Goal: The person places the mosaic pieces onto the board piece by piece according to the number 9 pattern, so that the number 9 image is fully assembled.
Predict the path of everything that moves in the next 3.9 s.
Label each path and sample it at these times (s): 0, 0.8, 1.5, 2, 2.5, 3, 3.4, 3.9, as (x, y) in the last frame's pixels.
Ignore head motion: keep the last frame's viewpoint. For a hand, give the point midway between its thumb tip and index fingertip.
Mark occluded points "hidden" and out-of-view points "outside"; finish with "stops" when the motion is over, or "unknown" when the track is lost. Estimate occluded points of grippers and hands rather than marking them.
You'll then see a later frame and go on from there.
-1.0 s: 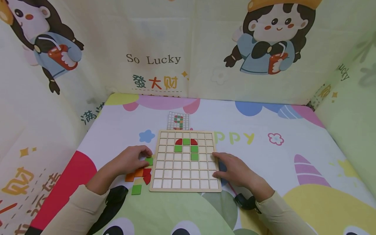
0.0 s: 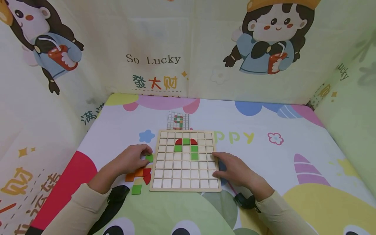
green square mosaic tile: (149, 158) (156, 154) (165, 152) (170, 153) (175, 153) (179, 154) stops
left hand: (149, 160) (156, 156) (164, 154) (169, 154) (175, 154) (179, 154) (180, 155) (182, 155)

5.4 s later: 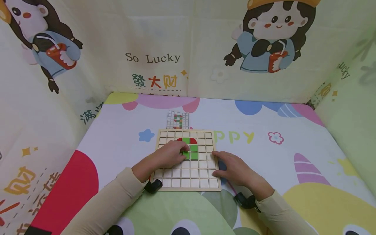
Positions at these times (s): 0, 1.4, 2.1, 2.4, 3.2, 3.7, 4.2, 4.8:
left hand: (187, 156) (184, 156) (170, 154) (164, 153) (153, 153) (146, 157) (143, 164) (143, 163)

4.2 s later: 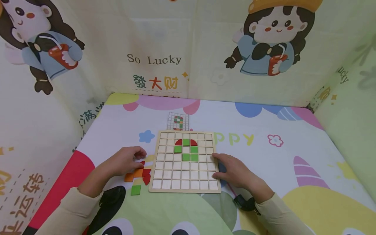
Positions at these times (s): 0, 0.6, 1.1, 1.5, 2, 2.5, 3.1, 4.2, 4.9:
red quarter-circle mosaic tile: (141, 164) (142, 161) (143, 159) (143, 158) (143, 159) (145, 157) (146, 155) (164, 153) (169, 154)
left hand: (143, 164) (143, 164) (143, 163) (144, 161) (143, 162) (145, 160) (148, 159) (165, 155) (172, 156)

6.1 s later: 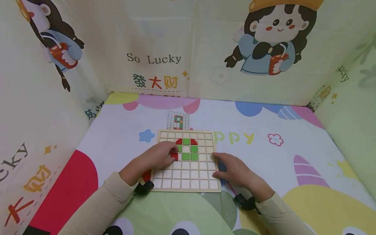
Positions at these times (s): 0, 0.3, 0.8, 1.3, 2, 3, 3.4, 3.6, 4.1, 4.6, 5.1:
left hand: (175, 159) (175, 157) (176, 156) (177, 156) (178, 156) (173, 154) (164, 154) (160, 156) (149, 159) (141, 167) (140, 170)

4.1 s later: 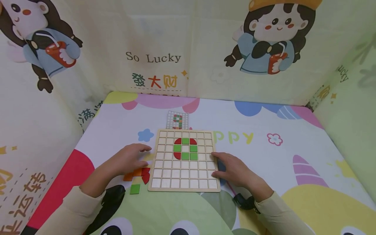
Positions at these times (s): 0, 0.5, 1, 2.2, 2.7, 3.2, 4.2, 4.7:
orange square mosaic tile: (137, 172) (137, 172) (138, 172) (138, 163) (139, 162) (142, 159) (167, 158) (180, 160)
left hand: (148, 159) (140, 167) (139, 170) (138, 168) (139, 166) (144, 162) (169, 162) (181, 163)

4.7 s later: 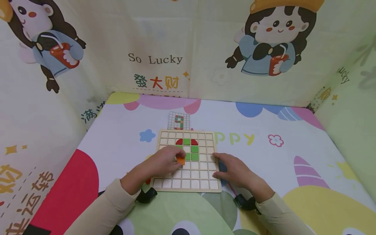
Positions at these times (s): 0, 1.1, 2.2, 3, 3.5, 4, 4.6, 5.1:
orange square mosaic tile: (181, 161) (191, 163) (194, 164) stops
left hand: (182, 163) (193, 165) (196, 167) (197, 167) (193, 164) (174, 165) (153, 165) (141, 167)

